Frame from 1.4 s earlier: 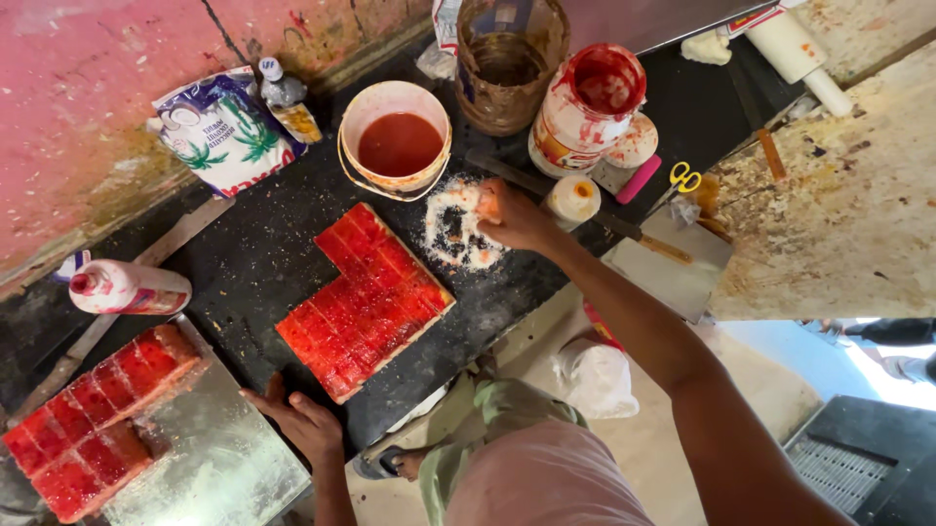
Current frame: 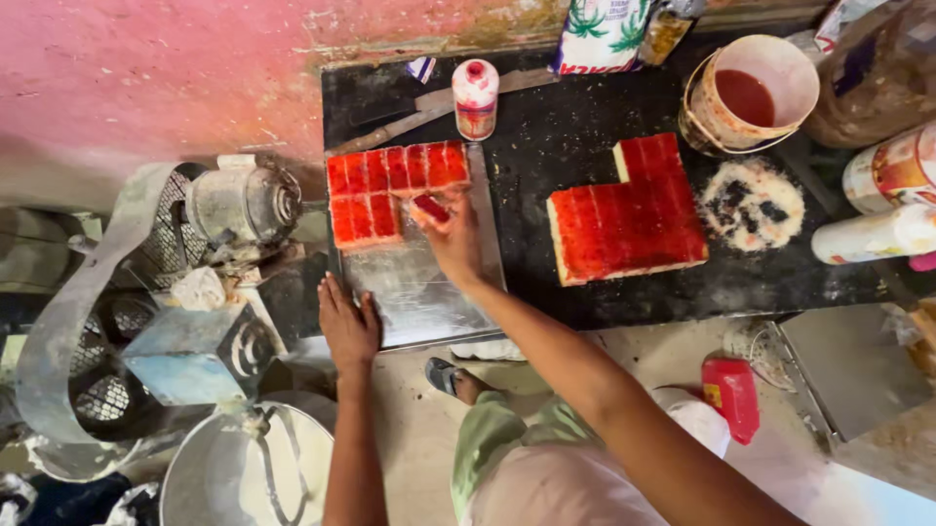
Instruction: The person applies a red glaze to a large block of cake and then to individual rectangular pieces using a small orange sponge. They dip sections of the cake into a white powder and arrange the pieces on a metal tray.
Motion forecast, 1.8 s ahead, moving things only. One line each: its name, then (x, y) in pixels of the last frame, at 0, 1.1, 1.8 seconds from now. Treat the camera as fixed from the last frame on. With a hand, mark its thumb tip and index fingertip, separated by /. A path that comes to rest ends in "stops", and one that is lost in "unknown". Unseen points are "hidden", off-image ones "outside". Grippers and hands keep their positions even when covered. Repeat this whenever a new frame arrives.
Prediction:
small red-glazed cake piece: (430, 210) (405, 220) (405, 220)
left hand: (364, 293)/(321, 274) (428, 277)/(398, 247) (538, 255)/(511, 229)
right hand: (417, 227)/(443, 194) (505, 193)/(501, 176) (580, 200)/(591, 126)

